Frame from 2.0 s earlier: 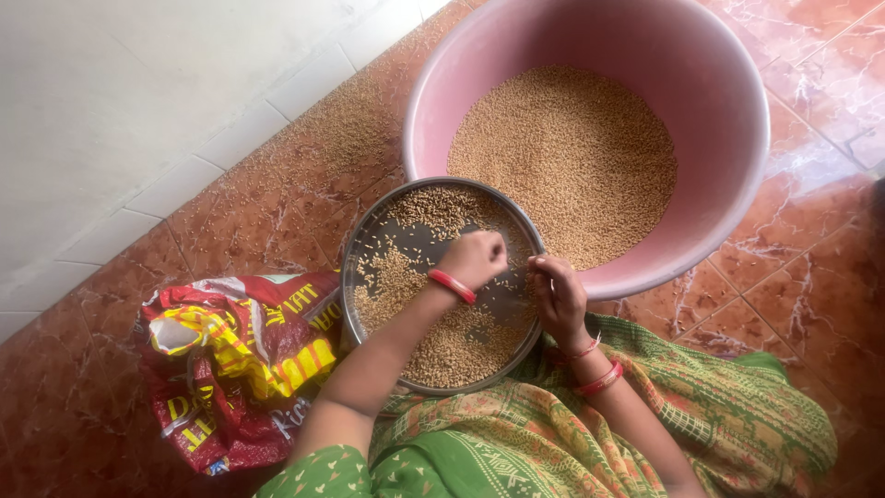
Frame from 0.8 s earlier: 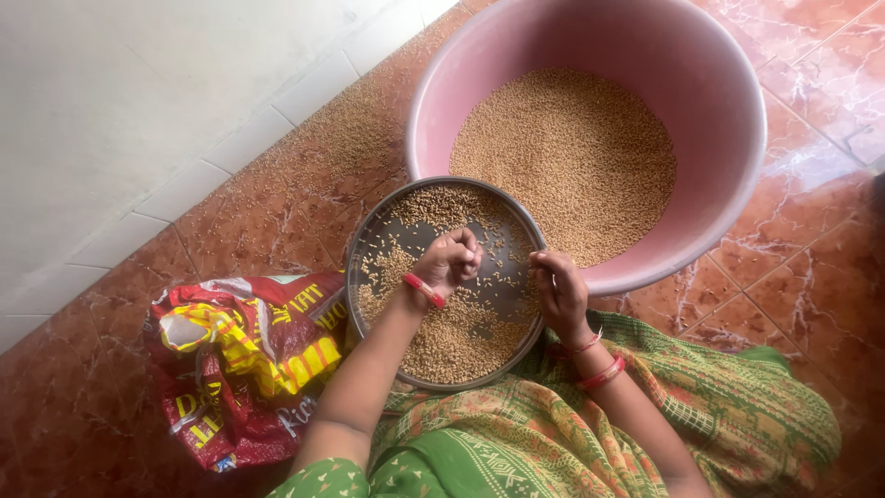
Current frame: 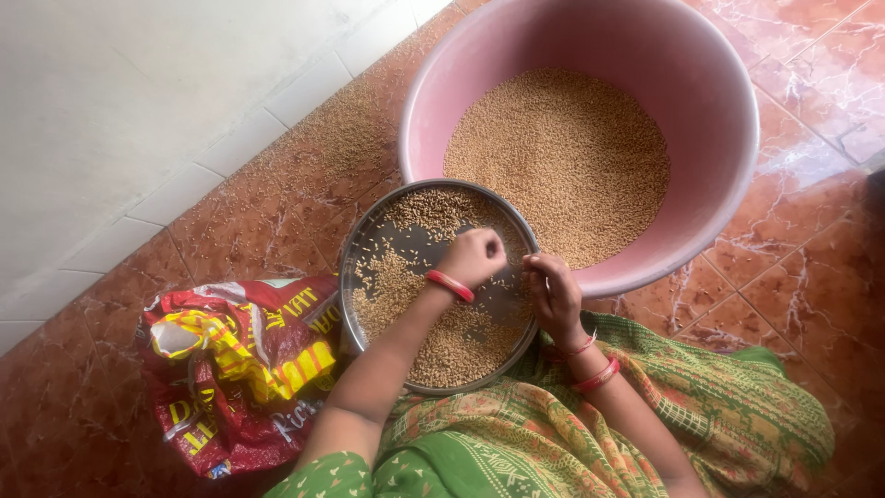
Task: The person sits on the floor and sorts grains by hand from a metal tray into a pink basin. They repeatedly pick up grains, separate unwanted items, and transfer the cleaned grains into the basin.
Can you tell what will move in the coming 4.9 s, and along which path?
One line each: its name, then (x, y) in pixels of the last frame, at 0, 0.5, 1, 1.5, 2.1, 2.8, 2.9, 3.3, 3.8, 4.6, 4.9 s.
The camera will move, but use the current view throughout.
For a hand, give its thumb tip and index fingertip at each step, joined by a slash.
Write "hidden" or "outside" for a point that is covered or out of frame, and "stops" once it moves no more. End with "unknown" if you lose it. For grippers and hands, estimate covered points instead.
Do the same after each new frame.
left hand: (498, 250)/(496, 253) (512, 264)/(508, 259) (426, 251)/(431, 253) (446, 244)/(450, 245) (409, 238)/(409, 240) (400, 231)/(400, 226) (403, 228)/(401, 223) (404, 222)/(400, 223) (348, 203)/(346, 202) (410, 228)/(410, 229) (407, 230)/(408, 228)

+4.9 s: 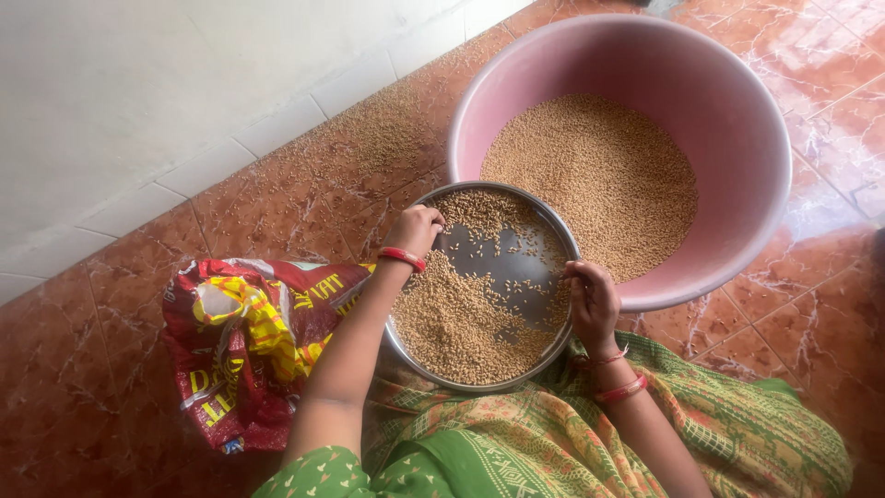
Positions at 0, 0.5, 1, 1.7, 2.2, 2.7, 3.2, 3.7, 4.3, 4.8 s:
left hand: (441, 226)/(442, 224) (451, 231)/(443, 227) (364, 199)/(351, 182) (431, 216)/(430, 219) (491, 351)/(491, 312) (411, 272)/(416, 263) (482, 279)/(478, 278) (457, 278)/(461, 272) (457, 282)/(452, 287) (493, 301)/(495, 308)
right hand: (577, 277)/(577, 264) (579, 278)/(580, 265) (580, 280)/(582, 267) (572, 279)/(570, 271) (570, 280)/(567, 275) (563, 278)/(561, 273) (509, 278)/(507, 279) (499, 276)/(502, 279) (515, 266)/(519, 274) (501, 294)/(504, 291)

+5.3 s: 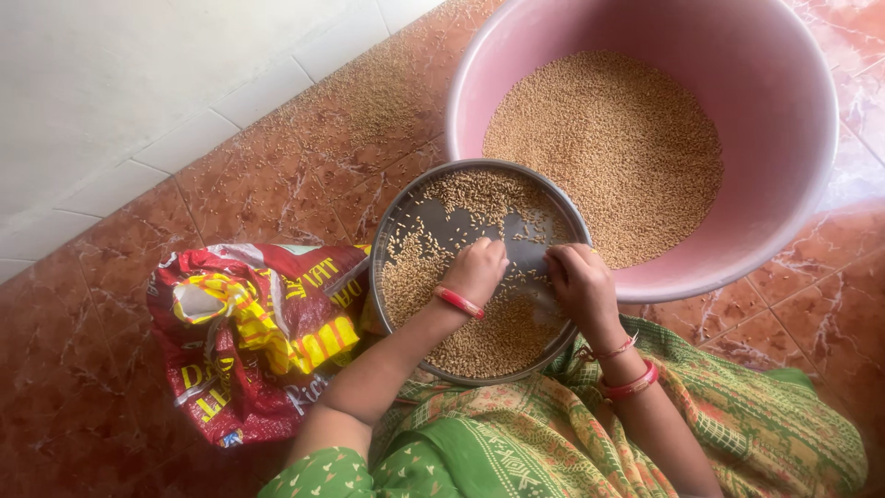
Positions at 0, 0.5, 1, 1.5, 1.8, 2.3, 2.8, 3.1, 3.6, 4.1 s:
left hand: (507, 260)/(497, 260) (346, 174)/(312, 146) (509, 240)/(506, 215) (430, 221)/(433, 211) (425, 219)/(426, 213) (487, 244)/(483, 242) (486, 245)/(479, 248) (460, 242)/(460, 240) (473, 253)/(474, 246) (487, 259)/(487, 259)

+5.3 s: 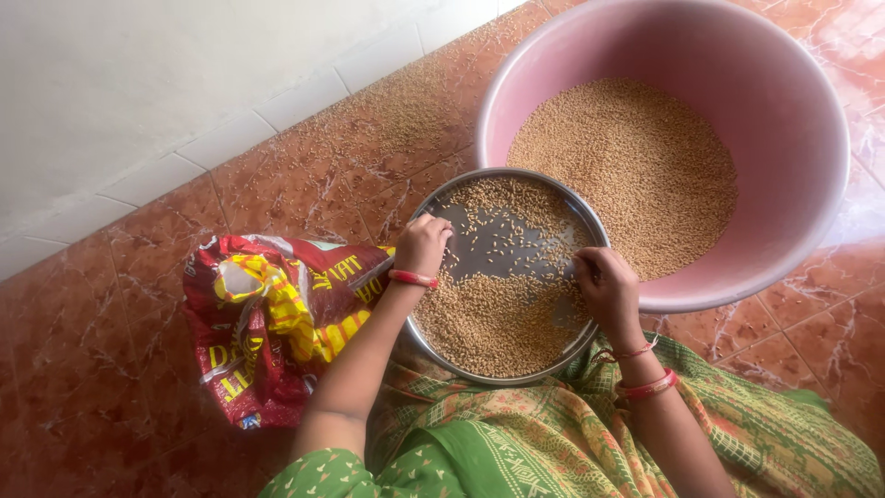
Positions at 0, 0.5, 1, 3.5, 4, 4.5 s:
left hand: (450, 231)/(447, 226) (387, 176)/(370, 152) (480, 219)/(486, 206) (509, 248)/(504, 249) (532, 245)/(530, 240) (539, 241)/(536, 242)

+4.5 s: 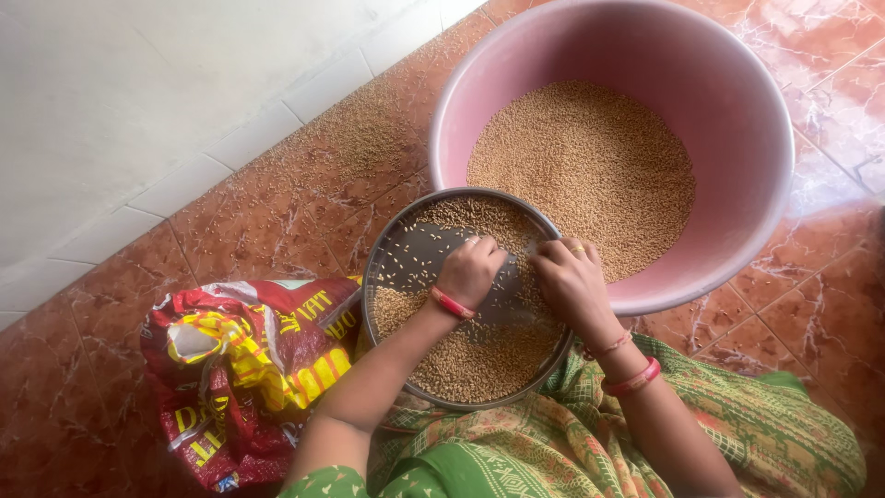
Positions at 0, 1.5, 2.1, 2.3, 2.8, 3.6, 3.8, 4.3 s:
left hand: (502, 256)/(499, 257) (462, 261)/(462, 261) (378, 207)/(371, 190) (422, 212)/(432, 205) (514, 300)/(515, 299) (528, 262)/(521, 259) (520, 256)/(514, 259) (525, 266)/(522, 263)
right hand: (537, 264)/(531, 258) (549, 267)/(550, 276) (553, 270)/(553, 264) (569, 254)/(567, 249) (560, 259)/(560, 253) stops

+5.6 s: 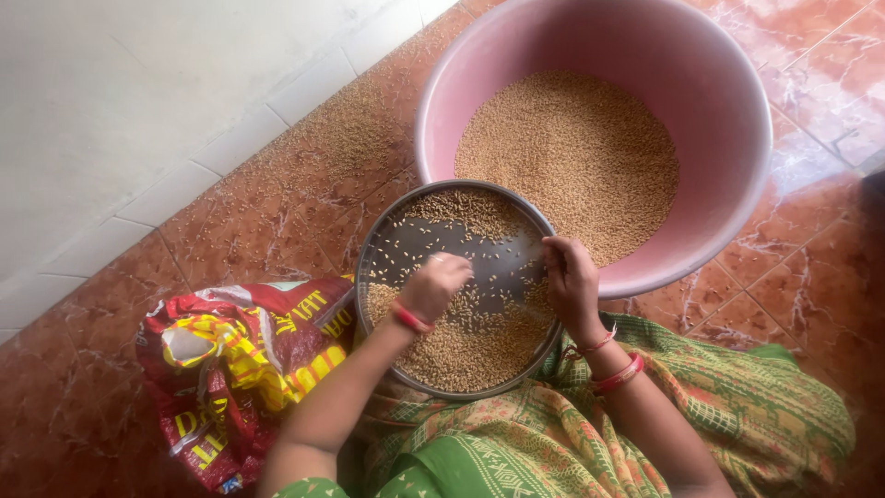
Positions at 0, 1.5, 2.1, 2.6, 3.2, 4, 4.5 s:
left hand: (466, 271)/(471, 270) (457, 252)/(451, 253) (469, 250)/(469, 247) (452, 237)/(452, 243) (476, 286)/(470, 283) (488, 295)/(485, 293) (504, 306)/(501, 305)
right hand: (547, 249)/(546, 242) (540, 252)/(542, 248) (541, 253)/(542, 249) (539, 255)/(541, 250) (533, 254)/(535, 249) stops

